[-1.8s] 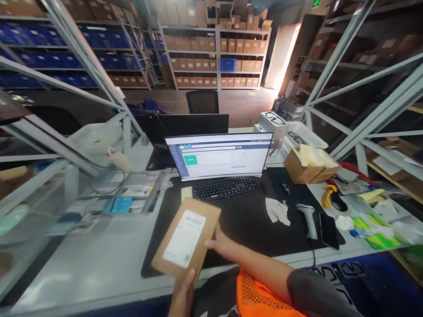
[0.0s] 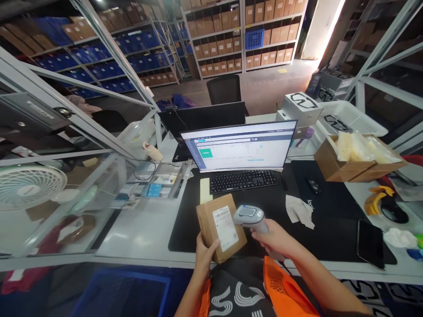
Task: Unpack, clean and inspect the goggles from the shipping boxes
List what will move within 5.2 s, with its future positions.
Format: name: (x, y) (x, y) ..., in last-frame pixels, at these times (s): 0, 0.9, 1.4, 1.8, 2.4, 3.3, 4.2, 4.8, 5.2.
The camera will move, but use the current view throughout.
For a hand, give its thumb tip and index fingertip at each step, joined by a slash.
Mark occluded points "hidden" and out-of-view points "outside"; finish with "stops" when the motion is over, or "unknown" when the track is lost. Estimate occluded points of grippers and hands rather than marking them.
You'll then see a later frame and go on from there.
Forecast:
brown cardboard shipping box: (221, 227) (152, 192) (143, 187) (143, 186) (145, 185) (168, 197) (225, 235) (214, 238) (221, 237)
gray handheld barcode scanner: (252, 220) (330, 222) (328, 225) stops
left hand: (217, 239)/(205, 228) (137, 201)/(144, 194) (123, 194)/(137, 189) (127, 195)/(135, 188) (131, 189)/(139, 183) (163, 203)/(162, 205) (213, 247)/(220, 240) (218, 254)/(220, 250) (219, 252)/(218, 244)
right hand: (252, 236)/(253, 234) (322, 222)/(321, 215) (288, 232)/(293, 221) (286, 234)/(287, 225) (286, 234)/(286, 224) (286, 199)/(287, 191) unknown

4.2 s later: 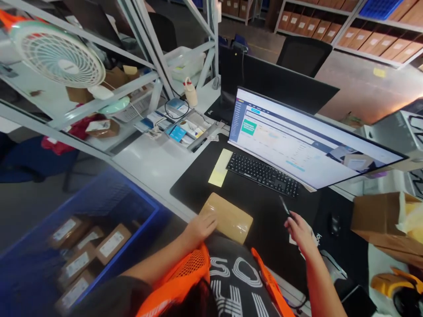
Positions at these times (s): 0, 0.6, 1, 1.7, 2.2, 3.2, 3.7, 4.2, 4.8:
brown cardboard shipping box: (227, 218) (215, 214) (223, 217) (228, 220) (224, 224) (226, 221) (221, 219) (205, 189) (211, 184)
black utility knife: hidden hidden hidden (259, 207) (252, 205) (257, 238) (282, 216) (233, 223) (224, 216)
left hand: (212, 221)/(220, 220) (213, 230)/(216, 227) (215, 228)/(217, 221) (218, 214)/(219, 215) (208, 232)/(214, 229) (236, 214)/(241, 203) (224, 204)/(226, 194) (195, 185)/(194, 188) (203, 181)/(202, 187)

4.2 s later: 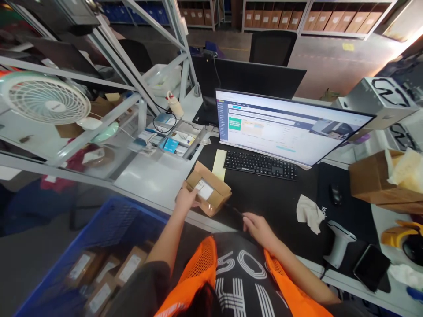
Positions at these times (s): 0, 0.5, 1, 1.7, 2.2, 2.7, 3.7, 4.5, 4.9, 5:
brown cardboard shipping box: (207, 189) (211, 183) (211, 184) (214, 185) (211, 186) (212, 186) (207, 186) (236, 201) (235, 200) (230, 195)
black utility knife: (239, 213) (232, 208) (249, 216) (310, 181) (304, 183) stops
left hand: (197, 188)/(197, 192) (204, 182)/(204, 189) (194, 187)/(197, 186) (195, 194)/(193, 184) (202, 189)/(196, 175) (189, 173)/(189, 168) (186, 184)/(191, 184) (228, 215)/(240, 185) (221, 213)/(228, 180) (217, 211)/(225, 180)
right hand: (244, 217)/(239, 220) (233, 216)/(234, 223) (249, 213)/(246, 219) (303, 181)/(307, 180) (217, 200)/(210, 191) (229, 202)/(231, 206) (213, 204)/(218, 176) (249, 224)/(250, 213) (253, 221)/(254, 208) (251, 220)/(251, 208)

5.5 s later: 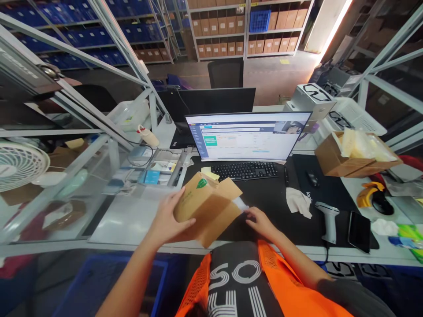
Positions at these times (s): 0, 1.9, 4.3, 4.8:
brown cardboard shipping box: (206, 207) (216, 217) (122, 233) (122, 233)
translucent bag with white insert: (241, 204) (242, 202) (224, 214) (227, 212)
left hand: (195, 218)/(186, 188) (202, 229)/(197, 196) unknown
right hand: (248, 222)/(243, 212) (235, 232)/(229, 215) (268, 219)/(279, 201) (269, 219)/(278, 203)

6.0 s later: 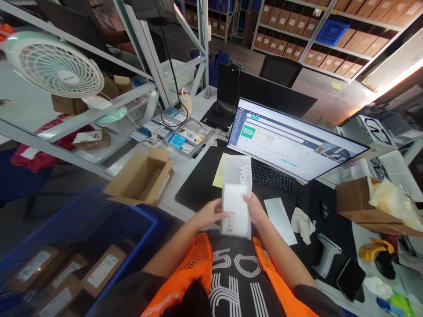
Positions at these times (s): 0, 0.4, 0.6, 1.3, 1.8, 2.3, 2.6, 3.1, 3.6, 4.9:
translucent bag with white insert: (237, 195) (212, 189) (212, 189) (201, 179) (202, 184) stops
silver box sleeve with goggles picture: (280, 221) (278, 220) (274, 217) (268, 213) (265, 218) (246, 214) (254, 220) (254, 221) (246, 216) (244, 221)
left hand: (228, 212)/(225, 199) (200, 196)/(196, 185) (200, 202)/(195, 190) (201, 191)/(203, 187) (199, 202)/(190, 196) (235, 232)/(238, 191) (238, 236)/(241, 202) unknown
right hand: (242, 195)/(238, 192) (268, 210)/(275, 205) (270, 222)/(287, 210) (272, 213)/(280, 207) (265, 218)/(277, 206) (255, 232)/(251, 201) (263, 236)/(263, 207) (270, 219)/(263, 220) (268, 216)/(267, 220) (291, 223)/(289, 228)

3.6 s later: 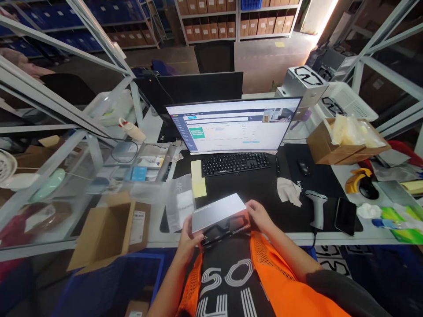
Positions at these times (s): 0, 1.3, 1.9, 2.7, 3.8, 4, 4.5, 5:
silver box sleeve with goggles picture: (220, 218) (231, 219) (213, 224) (214, 197) (212, 186) (208, 189) stops
silver inner goggles box: hidden (265, 207) (255, 213) (250, 210) (241, 215) (242, 214) (248, 219) (247, 220)
white paper cards: hidden hidden hidden hidden (252, 187) (252, 187) (248, 187) (259, 177)
left hand: (203, 232)/(194, 214) (215, 217)/(215, 217) (198, 219)/(193, 218) (224, 208)/(198, 193) (208, 208)/(215, 185) (236, 230)/(238, 222) (240, 227)/(238, 232) (240, 227)/(238, 232)
right hand: (243, 206)/(246, 210) (275, 197)/(276, 202) (272, 203)/(271, 208) (269, 215)/(261, 195) (264, 229)/(249, 227) (268, 232)/(258, 235) (249, 190)/(247, 183) (257, 182)/(255, 182)

